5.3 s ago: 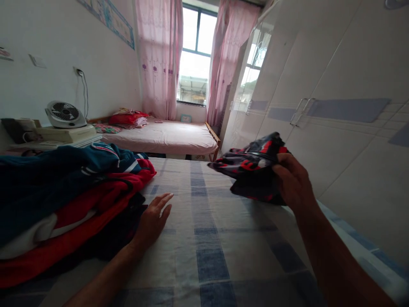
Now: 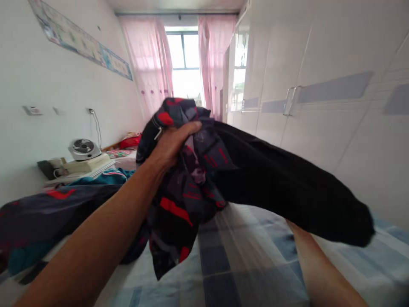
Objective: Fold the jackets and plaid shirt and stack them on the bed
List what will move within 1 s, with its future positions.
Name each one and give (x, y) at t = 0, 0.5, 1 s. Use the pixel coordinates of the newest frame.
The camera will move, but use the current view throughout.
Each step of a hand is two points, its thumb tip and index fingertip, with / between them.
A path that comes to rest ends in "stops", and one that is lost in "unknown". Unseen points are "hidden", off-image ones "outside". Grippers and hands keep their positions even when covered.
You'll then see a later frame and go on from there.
black, gray and red hooded jacket: (214, 171) (209, 248) (200, 250)
left hand: (199, 124)/(199, 124) (143, 230)/(150, 228) (99, 254)/(108, 252)

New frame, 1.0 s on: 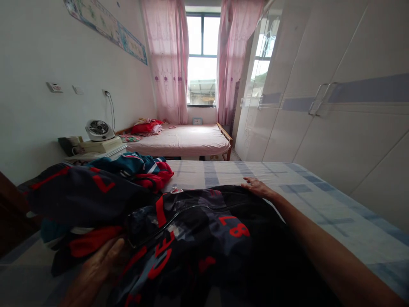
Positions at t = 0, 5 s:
black, gray and red hooded jacket: (214, 243) (257, 224)
left hand: (121, 233)/(127, 231) (195, 212)/(195, 220)

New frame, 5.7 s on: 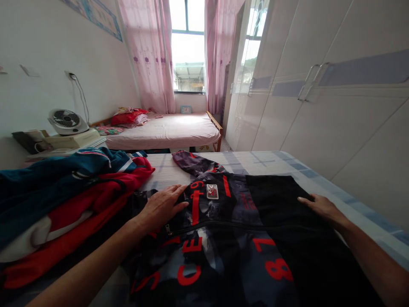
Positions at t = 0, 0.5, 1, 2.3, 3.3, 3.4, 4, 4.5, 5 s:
black, gray and red hooded jacket: (233, 235) (231, 234) (233, 234) (231, 235) (223, 189) (222, 195) (222, 201) (221, 207) (217, 206)
left hand: (185, 200)/(187, 187) (187, 195)/(182, 197) (179, 190)/(180, 193) (184, 195)/(180, 200) (159, 204)/(164, 197) (169, 215)/(170, 216) (170, 226)/(172, 227) (170, 210)/(169, 203) (187, 200)/(188, 184)
right hand: (298, 196)/(303, 202) (300, 199)/(299, 201) (301, 198)/(303, 201) (297, 194)/(297, 200) (317, 199)/(314, 199) (312, 206)/(308, 210) (310, 203)/(308, 206) (298, 187)/(298, 188) (259, 162)/(263, 161)

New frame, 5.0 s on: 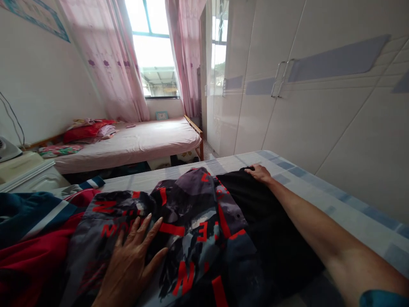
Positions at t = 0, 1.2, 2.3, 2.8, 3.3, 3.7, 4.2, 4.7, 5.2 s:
black, gray and red hooded jacket: (208, 239) (209, 246) (199, 246) (209, 249) (209, 248) (209, 255) (210, 235) (216, 230) (221, 255)
left hand: (163, 247)/(162, 220) outside/(198, 288) (160, 294)/(164, 261) outside/(174, 300) outside/(203, 277) (170, 274)/(179, 255) (162, 190)/(157, 184) (157, 187)/(160, 173) (140, 256)/(168, 229)
right hand: (247, 168)/(251, 166) (200, 170)/(202, 167) (297, 209)/(285, 207) (303, 217)/(294, 200) (262, 233)/(253, 210) (270, 215)/(265, 205) (250, 174)/(243, 169) (253, 168)/(249, 166) (286, 196)/(276, 194)

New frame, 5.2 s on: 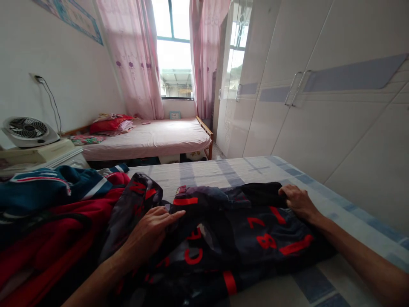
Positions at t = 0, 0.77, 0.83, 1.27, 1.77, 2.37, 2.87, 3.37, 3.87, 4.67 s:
black, gray and red hooded jacket: (227, 235) (215, 235) (217, 235) (211, 233) (213, 234) (219, 232) (221, 233) (219, 235) (216, 241) (222, 239)
left hand: (162, 225)/(184, 209) (180, 244)/(191, 233) (181, 245)/(192, 235) (181, 244)/(192, 235) (171, 211)/(181, 204) (188, 201)/(182, 193) (174, 212)/(181, 190) (175, 226)/(180, 202) (172, 220)/(173, 197) (189, 208)/(191, 201)

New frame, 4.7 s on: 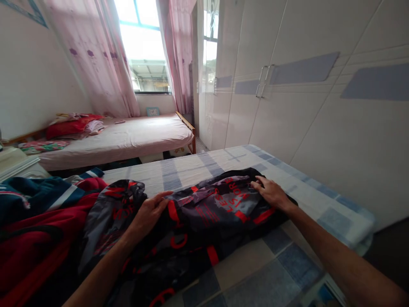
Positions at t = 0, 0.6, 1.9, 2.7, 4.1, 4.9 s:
black, gray and red hooded jacket: (204, 222) (206, 219) (208, 228) (222, 219) (200, 227) (205, 226)
left hand: (172, 201)/(174, 194) (196, 204)/(199, 192) (108, 210)/(112, 195) (140, 261)/(140, 232) outside outside/(11, 207)
right hand: (253, 183)/(254, 179) (228, 181)/(225, 171) (207, 195)/(204, 184) (179, 193)/(176, 192) (133, 233)/(127, 226) (120, 262)/(123, 254)

